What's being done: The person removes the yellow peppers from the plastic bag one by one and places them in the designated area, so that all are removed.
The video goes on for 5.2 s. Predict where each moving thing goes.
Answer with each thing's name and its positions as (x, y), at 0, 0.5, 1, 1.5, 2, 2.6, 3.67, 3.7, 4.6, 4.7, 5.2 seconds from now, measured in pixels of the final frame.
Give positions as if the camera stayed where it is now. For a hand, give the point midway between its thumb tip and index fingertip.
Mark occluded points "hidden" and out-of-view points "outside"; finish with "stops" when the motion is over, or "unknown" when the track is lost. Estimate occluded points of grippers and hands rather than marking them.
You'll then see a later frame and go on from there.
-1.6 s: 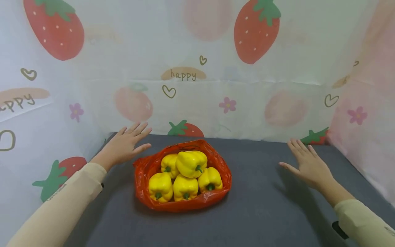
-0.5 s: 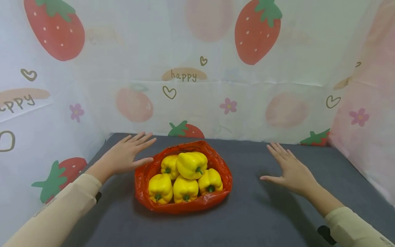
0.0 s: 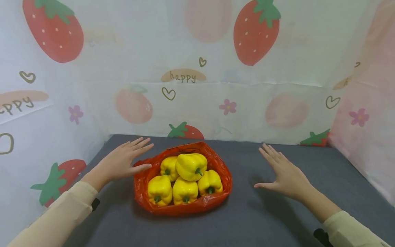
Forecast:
yellow bell pepper: (190, 167) (190, 167) (190, 167) (190, 167) (190, 167) (190, 167) (190, 167) (190, 167) (190, 167) (190, 166) (198, 160)
left hand: (153, 154) (154, 157) (154, 160) (153, 161) (150, 162) (148, 163) stops
right hand: (250, 163) (239, 169) (226, 172) (214, 169) (204, 165) (195, 163) (190, 159) (190, 159) (191, 159) (191, 158) (199, 153)

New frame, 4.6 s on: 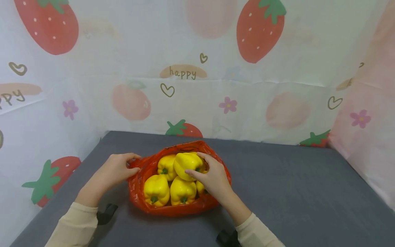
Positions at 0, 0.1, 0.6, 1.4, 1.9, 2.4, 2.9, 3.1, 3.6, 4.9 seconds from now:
yellow bell pepper: (188, 166) (189, 166) (197, 159) (220, 146) (230, 143) (241, 141) (249, 145) (252, 146) (254, 150) (252, 157)
right hand: (189, 158) (190, 157) (198, 152) (221, 141) (231, 139) (240, 138) (247, 141) (249, 141) (251, 144) (249, 150)

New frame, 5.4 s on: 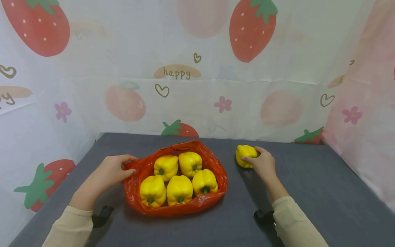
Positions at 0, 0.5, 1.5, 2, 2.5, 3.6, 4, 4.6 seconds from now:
right hand: (244, 150) (244, 151) (245, 151) (236, 150) (223, 153) (203, 169) (200, 172) (197, 176)

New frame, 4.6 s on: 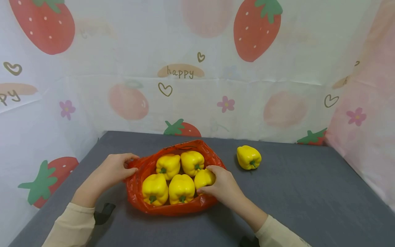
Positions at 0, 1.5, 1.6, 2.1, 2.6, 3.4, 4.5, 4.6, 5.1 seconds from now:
yellow bell pepper: (206, 181) (206, 181) (206, 181) (206, 177) (208, 173) (220, 170) (242, 163) (244, 163) (255, 163)
right hand: (199, 175) (199, 177) (199, 176) (201, 170) (203, 165) (214, 162) (236, 156) (238, 157) (248, 156)

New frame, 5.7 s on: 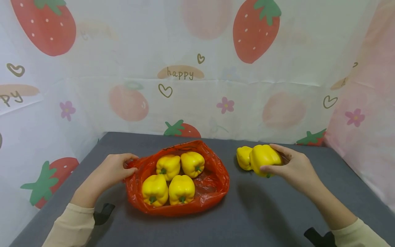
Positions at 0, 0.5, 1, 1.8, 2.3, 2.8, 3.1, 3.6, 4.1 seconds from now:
yellow bell pepper: (265, 161) (272, 158) (279, 157) (284, 156) (283, 155) (281, 156) (279, 158) stops
right hand: (258, 153) (264, 150) (272, 148) (276, 148) (275, 147) (272, 148) (271, 150) stops

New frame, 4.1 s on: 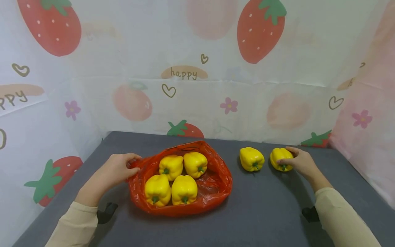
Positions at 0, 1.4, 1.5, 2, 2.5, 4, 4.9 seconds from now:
right hand: (273, 152) (273, 151) (273, 149) (267, 145) (256, 146) (203, 168) (188, 178)

